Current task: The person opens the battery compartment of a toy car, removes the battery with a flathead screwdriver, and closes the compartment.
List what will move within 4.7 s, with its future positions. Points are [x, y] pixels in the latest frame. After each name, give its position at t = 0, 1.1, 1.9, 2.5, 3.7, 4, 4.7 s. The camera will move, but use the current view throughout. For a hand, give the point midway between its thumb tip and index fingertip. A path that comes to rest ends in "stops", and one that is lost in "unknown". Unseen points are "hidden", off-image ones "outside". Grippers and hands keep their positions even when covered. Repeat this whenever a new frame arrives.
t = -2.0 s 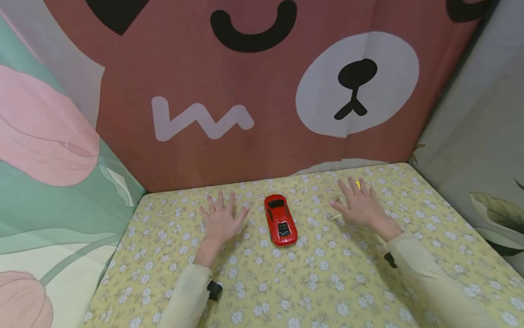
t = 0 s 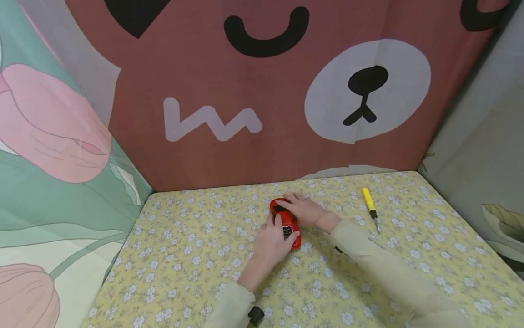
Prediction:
red toy car: [286, 223] [283, 221] [284, 218] [287, 220] [290, 215] [291, 212] [292, 208]
left hand: [290, 224] [285, 226] [273, 220] [276, 219] [280, 215] [279, 211] [277, 204]
right hand: [285, 213] [284, 212] [300, 218] [303, 220] [306, 212] [307, 204] [314, 193]

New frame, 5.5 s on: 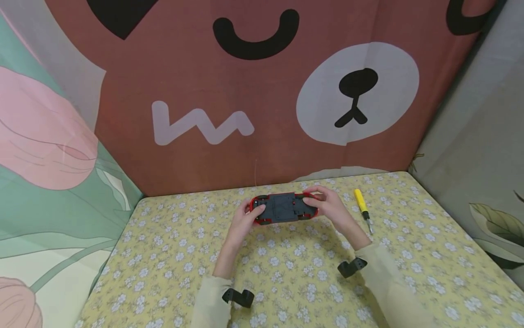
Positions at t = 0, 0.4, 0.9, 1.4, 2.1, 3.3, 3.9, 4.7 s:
right hand: [306, 195] [306, 195] [306, 194] [308, 193] [307, 196] [316, 191] [304, 203] [298, 213]

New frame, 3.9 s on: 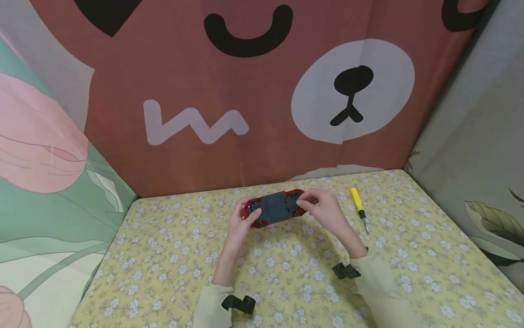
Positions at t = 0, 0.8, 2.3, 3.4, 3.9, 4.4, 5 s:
black battery cover: [277, 208] [278, 208] [278, 209] [272, 206] [273, 205] [282, 199] [299, 194]
right hand: [300, 203] [294, 214] [294, 214] [283, 204] [279, 199] [289, 192] [305, 186]

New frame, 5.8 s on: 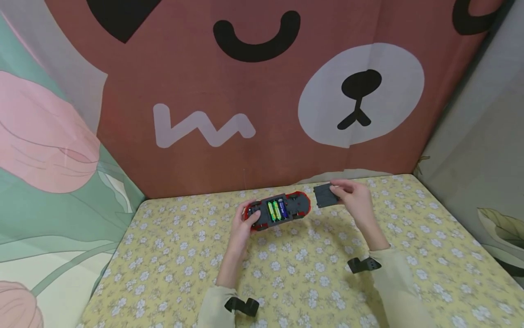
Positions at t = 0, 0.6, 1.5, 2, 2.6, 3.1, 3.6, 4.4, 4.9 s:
black battery cover: [325, 195] [332, 202] [332, 212] [334, 215] stops
yellow-handled screwdriver: [362, 209] [362, 209] [362, 209] [362, 209] [362, 209] [362, 209] [366, 206] [366, 204] [365, 198]
right hand: [333, 185] [341, 192] [341, 202] [343, 208] [354, 202] [372, 200] [371, 208] [370, 213] [369, 206]

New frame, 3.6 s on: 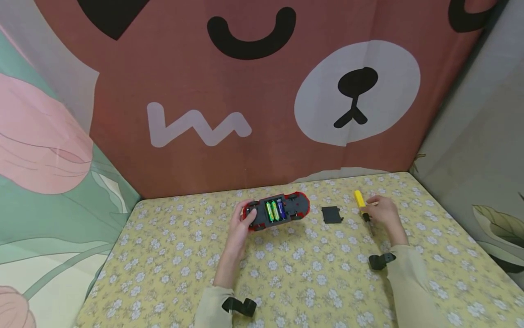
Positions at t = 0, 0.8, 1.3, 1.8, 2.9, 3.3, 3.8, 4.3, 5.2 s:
yellow-handled screwdriver: [363, 208] [362, 207] [362, 201] [364, 182] [333, 160] [314, 162] [305, 169] [299, 175] [294, 181]
right hand: [368, 207] [367, 211] [366, 204] [368, 184] [337, 166] [316, 168] [305, 174] [298, 179] [293, 184]

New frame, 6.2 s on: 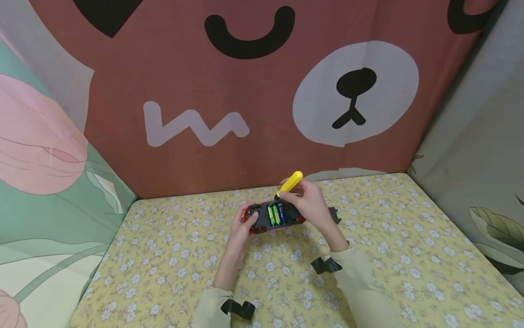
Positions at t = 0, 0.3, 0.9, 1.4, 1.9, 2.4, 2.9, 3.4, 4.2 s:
yellow-handled screwdriver: [286, 189] [286, 187] [288, 185] [293, 181] [297, 182] [299, 180] [298, 182] [294, 185] [285, 193]
right hand: [281, 190] [281, 190] [283, 187] [287, 184] [292, 182] [294, 180] [293, 182] [287, 188] [279, 201]

